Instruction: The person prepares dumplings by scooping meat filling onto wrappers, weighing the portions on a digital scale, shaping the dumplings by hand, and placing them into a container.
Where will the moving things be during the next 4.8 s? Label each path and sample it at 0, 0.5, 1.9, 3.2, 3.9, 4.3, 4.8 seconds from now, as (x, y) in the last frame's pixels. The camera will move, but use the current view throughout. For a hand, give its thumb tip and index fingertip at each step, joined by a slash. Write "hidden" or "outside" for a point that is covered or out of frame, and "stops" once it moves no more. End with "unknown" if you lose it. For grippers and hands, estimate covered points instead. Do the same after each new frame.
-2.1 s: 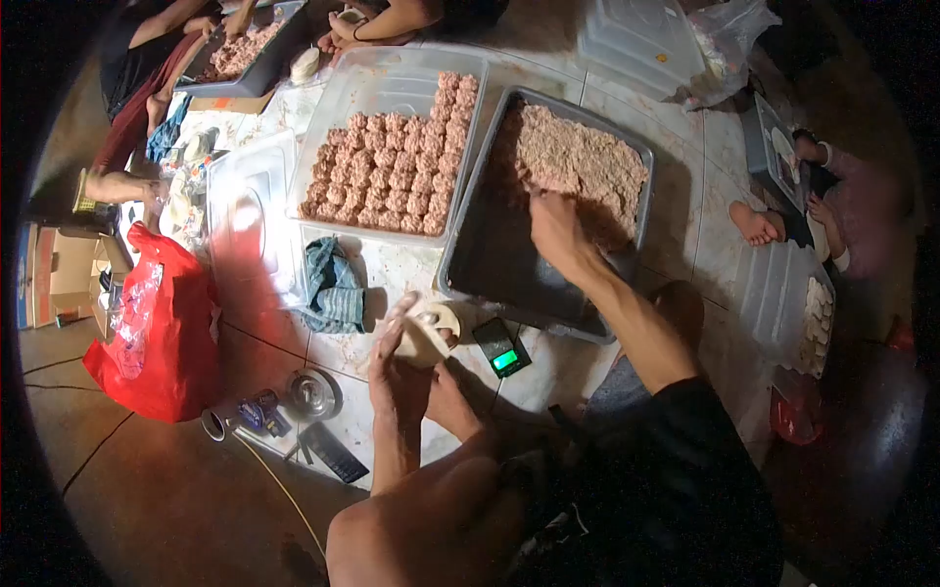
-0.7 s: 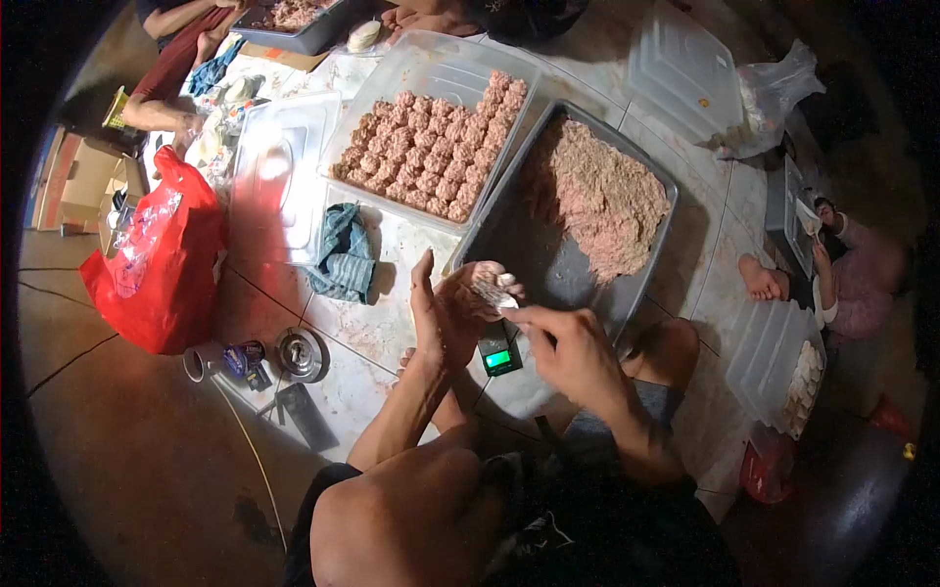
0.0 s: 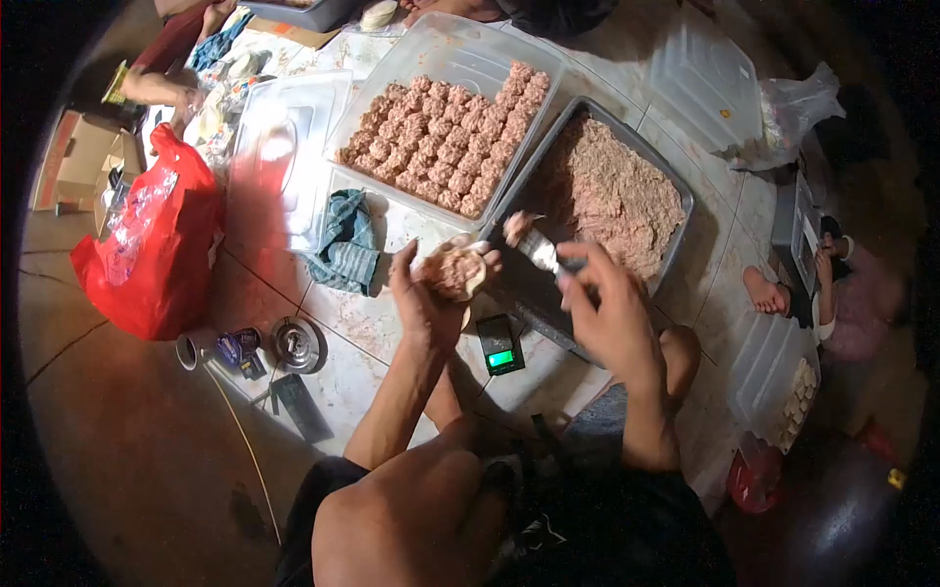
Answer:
metal fork with blue handle: (555, 261) (536, 312) (555, 334) (602, 314) (557, 334) (621, 316) (571, 328)
open-topped meat dumpling in round wrapper: (455, 271) (454, 277) (514, 312) (509, 276) (527, 295) (468, 282) (521, 299)
left hand: (411, 242)/(466, 239) (400, 242)/(473, 240) (530, 326)/(524, 289) (552, 311)/(517, 287) (511, 306)/(494, 286) (526, 304)/(484, 291) (513, 318)/(507, 293)
right hand: (566, 276)/(569, 270) (546, 319)/(545, 315) (560, 320)/(554, 308) (613, 332)/(606, 325) (572, 335)/(571, 334) (633, 322)/(636, 329) (577, 341)/(588, 344)

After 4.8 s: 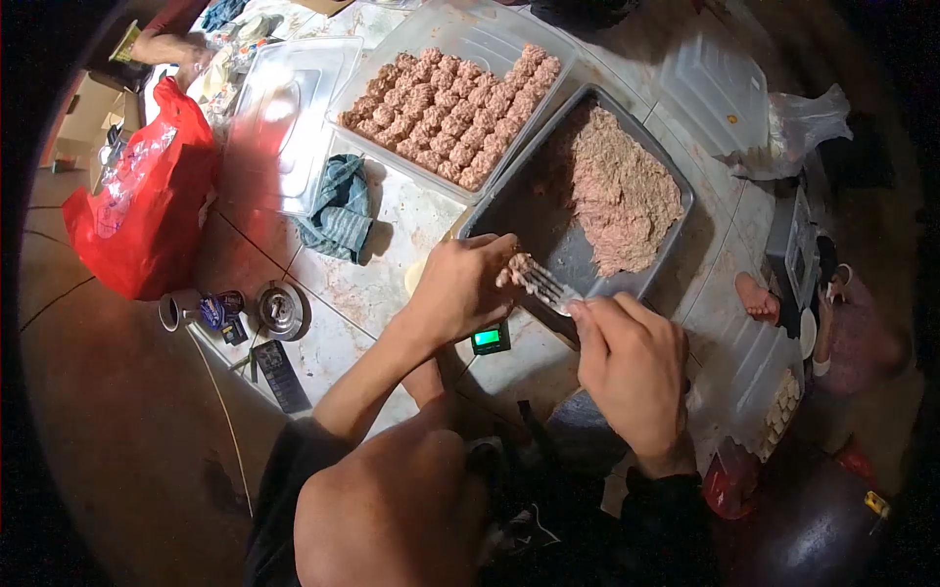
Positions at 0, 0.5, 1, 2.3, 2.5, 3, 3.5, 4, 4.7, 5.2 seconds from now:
metal fork with blue handle: (567, 302) (543, 307) (566, 296) (568, 305) (626, 282) (664, 279) (638, 248) (594, 255) (582, 239) (572, 253)
open-topped meat dumpling in round wrapper: (515, 271) (504, 278) (506, 262) (515, 280) (518, 264) (509, 287) (432, 309) (459, 313) (483, 317) (483, 317)
left hand: (506, 290)/(502, 264) (511, 296)/(498, 276) (501, 283)/(490, 255) (520, 298)/(515, 263) (537, 291)/(516, 271) (530, 322)/(509, 299) (489, 309)/(467, 305) (460, 345)/(475, 307) (442, 309)/(441, 292) (445, 301)/(452, 285)
right hand: (572, 316)/(583, 321) (558, 321)/(567, 326) (583, 298)/(585, 296) (589, 315)/(596, 314) (641, 290)/(642, 288) (678, 291)/(676, 282) (624, 278)/(636, 239) (600, 275)/(600, 256) (587, 260)/(584, 254) (586, 257)/(583, 237)

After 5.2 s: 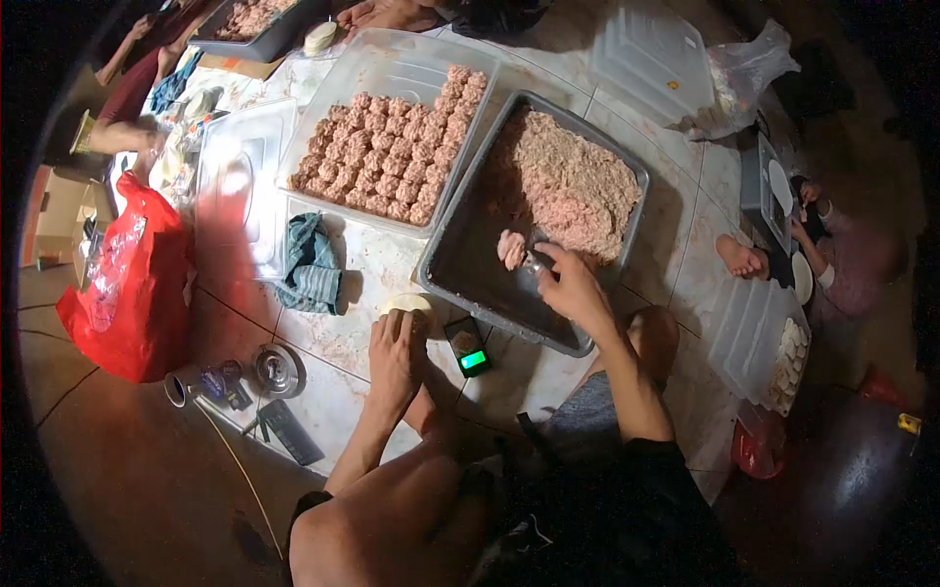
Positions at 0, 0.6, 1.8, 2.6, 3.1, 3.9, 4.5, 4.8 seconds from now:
metal fork with blue handle: (533, 263) (469, 312) (520, 281) (511, 333) (508, 339) (503, 348) (558, 326) (522, 339)
open-topped meat dumpling in round wrapper: (404, 308) (396, 271) (434, 307) (468, 317) (421, 274) (455, 319) (449, 305) (480, 309)
left hand: (419, 335)/(421, 319) (351, 245)/(407, 238) (376, 267)/(457, 271) (489, 328)/(476, 293) (497, 319)/(434, 249) (489, 323)/(462, 292) (489, 329)/(456, 306) (471, 318)/(468, 296)
right hand: (547, 264)/(541, 244) (490, 320)/(479, 299) (520, 302)/(529, 291) (518, 324)/(503, 316) (535, 337)/(524, 320) (511, 350)/(508, 347) (566, 337)/(569, 335) (534, 346)/(544, 344)

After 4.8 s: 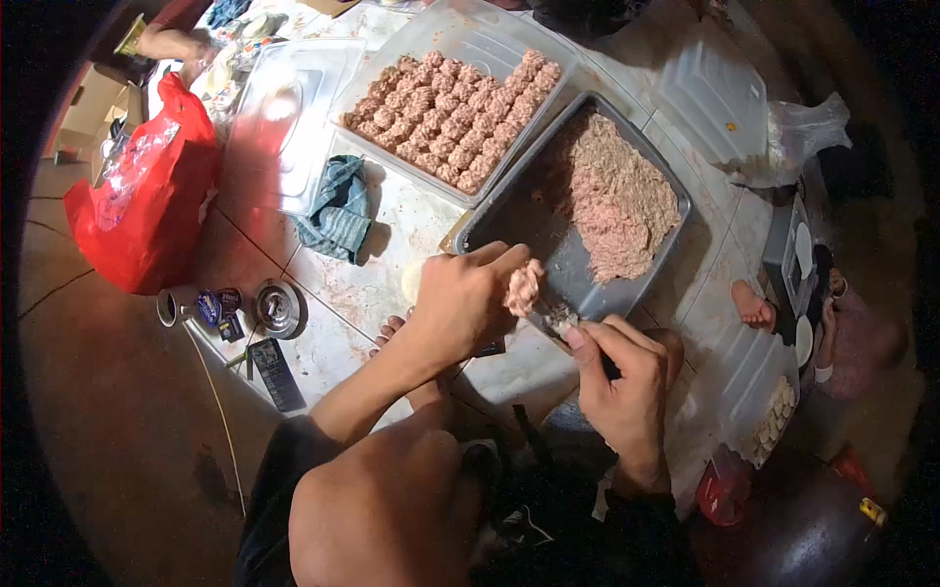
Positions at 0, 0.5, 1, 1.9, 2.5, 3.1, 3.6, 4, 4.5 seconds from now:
metal fork with blue handle: (564, 326) (644, 248) (565, 308) (565, 328) (578, 274) (564, 226) (575, 275) (526, 339) (510, 341)
open-topped meat dumpling in round wrapper: (521, 288) (522, 301) (510, 279) (511, 305) (458, 248) (405, 341) (428, 315) (436, 339) hidden
left hand: (510, 294)/(514, 272) (539, 314)/(515, 293) (510, 302)/(504, 272) (521, 329)/(519, 302) (489, 258)/(465, 260) (456, 326)/(425, 341) (467, 336)/(448, 318) (451, 355)/(455, 325) (447, 355)/(471, 328)
right hand: (576, 335)/(583, 336) (653, 245)/(656, 249) (583, 319)/(588, 314) (570, 338)/(572, 328) (591, 276)/(589, 275) (570, 227)/(572, 222) (584, 276)/(586, 276) (544, 349)/(543, 340) (525, 351)/(525, 343)

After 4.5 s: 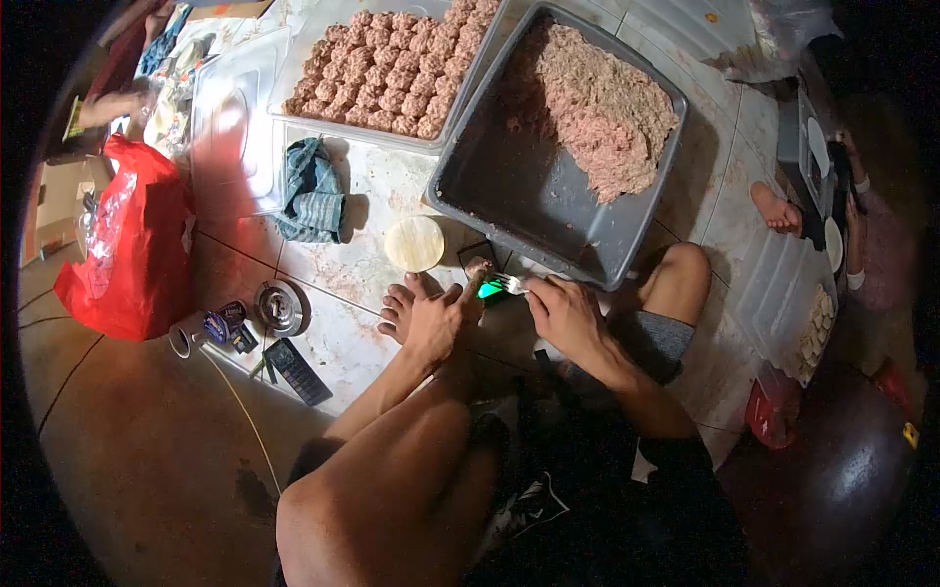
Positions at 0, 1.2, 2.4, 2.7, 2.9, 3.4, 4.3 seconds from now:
metal fork with blue handle: (519, 285) (559, 187) stops
open-topped meat dumpling in round wrapper: (477, 269) (473, 268) (338, 15) stops
open-topped meat dumpling in round wrapper: hidden (392, 297) (480, 274) (480, 274) (480, 274) (478, 277) (420, 5)
left hand: (456, 312)/(475, 278) (439, 279)/(415, 285) (456, 322)/(440, 313) (445, 316)/(435, 307) (440, 301)/(429, 300) (433, 295)/(420, 280) (414, 290)/(400, 283)
right hand: (532, 293)/(531, 285) (483, 302)/(466, 278) outside/(343, 10) (307, 11)/outside (405, 101)/(404, 84) (491, 298)/(473, 278) (394, 0)/outside

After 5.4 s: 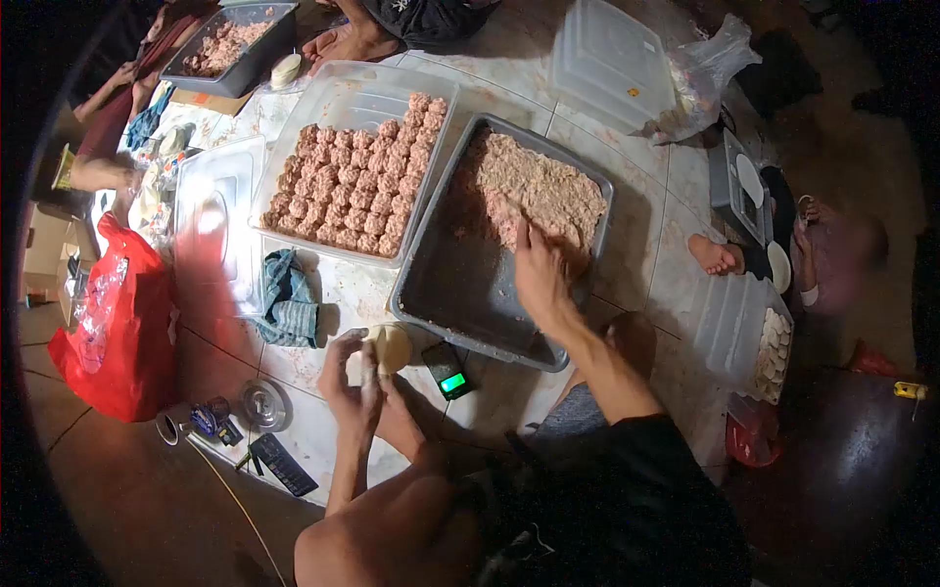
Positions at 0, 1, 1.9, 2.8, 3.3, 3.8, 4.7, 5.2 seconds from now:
metal fork with blue handle: (519, 217) hidden (443, 317) (479, 287) (513, 253) (515, 281) (507, 331) (526, 334)
open-topped meat dumpling in round wrapper: (367, 357) (395, 339) (399, 316) (420, 337) (430, 344) (394, 322) (404, 345) (385, 326)
left hand: (363, 345)/(363, 343) (373, 315)/(393, 299) (337, 288)/(412, 281) (379, 304)/(420, 281) (468, 347)/(448, 332) (404, 316)/(377, 271) (453, 369)/(425, 343) (457, 338)/(408, 305)
right hand: (529, 252)/(529, 221) (483, 258)/(478, 254) (464, 337)/(447, 325) (460, 314)/(473, 304) (522, 260)/(518, 250) (521, 289)/(525, 291) (517, 356)/(512, 341) (519, 333)/(505, 324)

